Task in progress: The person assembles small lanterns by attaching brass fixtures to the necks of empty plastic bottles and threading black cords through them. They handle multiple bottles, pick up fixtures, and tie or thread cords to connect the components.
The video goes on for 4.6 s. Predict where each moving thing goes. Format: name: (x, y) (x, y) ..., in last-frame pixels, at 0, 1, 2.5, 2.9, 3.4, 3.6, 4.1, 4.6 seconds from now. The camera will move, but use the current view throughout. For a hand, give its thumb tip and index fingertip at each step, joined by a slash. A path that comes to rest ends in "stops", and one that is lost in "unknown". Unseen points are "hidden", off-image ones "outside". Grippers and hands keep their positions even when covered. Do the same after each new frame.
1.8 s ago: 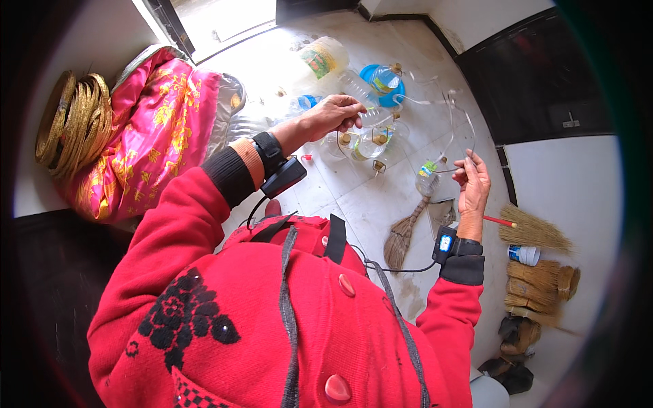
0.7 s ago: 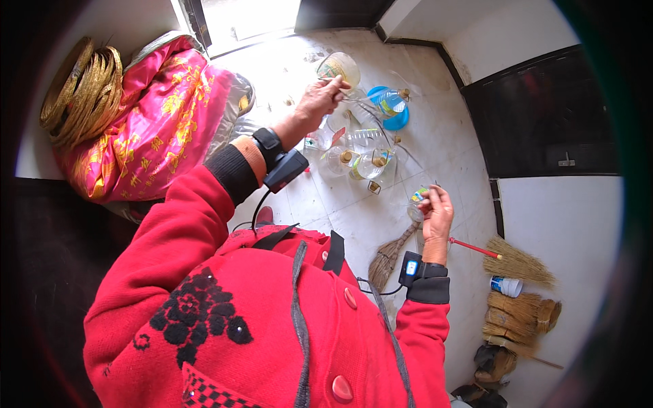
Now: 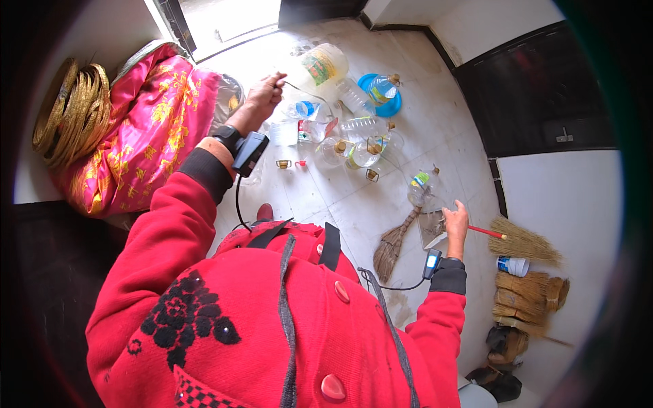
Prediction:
thin silvery cord: (352, 138) (368, 146) (346, 129) (366, 133) (376, 138) (375, 136) (326, 117) (360, 127)
left hand: (279, 73)/(286, 76) (242, 69)/(251, 72) (336, 90)/(344, 104) (366, 117)/(370, 124) (378, 124)/(375, 127) (359, 101)/(358, 106) (254, 56)/(255, 58) (359, 103)/(357, 108)
right hand: (447, 208)/(448, 205) (472, 231)/(477, 225) (437, 157)/(450, 141) (380, 131)/(379, 128) (385, 134)/(382, 137) (410, 143)/(409, 146) (464, 226)/(460, 231) (425, 156)/(424, 151)

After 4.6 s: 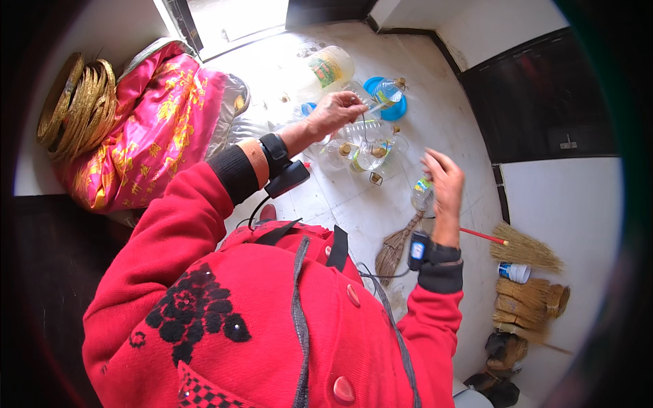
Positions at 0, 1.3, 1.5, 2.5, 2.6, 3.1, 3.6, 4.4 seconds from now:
thin silvery cord: (365, 131) (384, 146) (386, 140) (383, 140) (385, 139) (381, 141) (384, 149) (394, 140)
left hand: (365, 107)/(363, 112) (358, 122)/(361, 124) (366, 130)/(367, 142) (373, 123)/(379, 130) (376, 126)/(382, 132) (374, 125)/(381, 128) (383, 146)/(390, 137) (390, 152)/(386, 153)
right hand: (430, 161)/(429, 155) (414, 139)/(413, 140) (422, 138)/(422, 138) (408, 138)/(404, 136) (407, 137)/(403, 136) (397, 141)/(393, 142) (384, 149)/(376, 143) (405, 142)/(397, 143)

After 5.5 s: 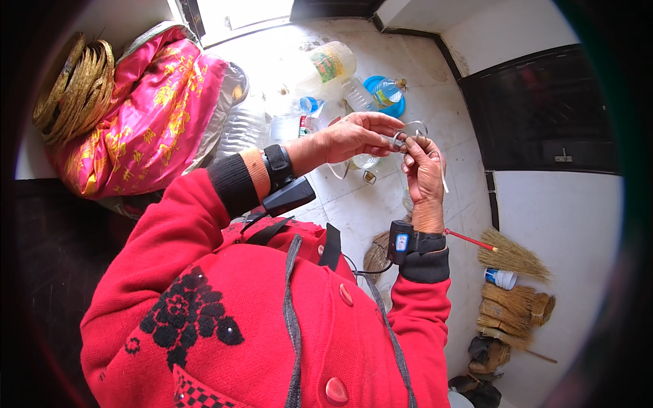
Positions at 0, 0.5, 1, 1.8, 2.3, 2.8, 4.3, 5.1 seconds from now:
thin silvery cord: (406, 136) (401, 136) (397, 138) (408, 142) (409, 148) (411, 144) (399, 130) (412, 151)
left hand: (390, 139)/(402, 126) (390, 141)/(396, 130) (393, 143)/(395, 134) (384, 143)/(381, 133) (385, 153)/(395, 146) (397, 148)/(406, 158) (390, 141)/(399, 149) (401, 166)/(403, 179)
right hand: (411, 141)/(413, 139) (405, 138)/(405, 140) (399, 141)/(399, 143) (433, 143)/(435, 144) (443, 144)/(441, 144) (430, 139)/(425, 140) (443, 159)/(436, 153) (426, 124)/(424, 124)

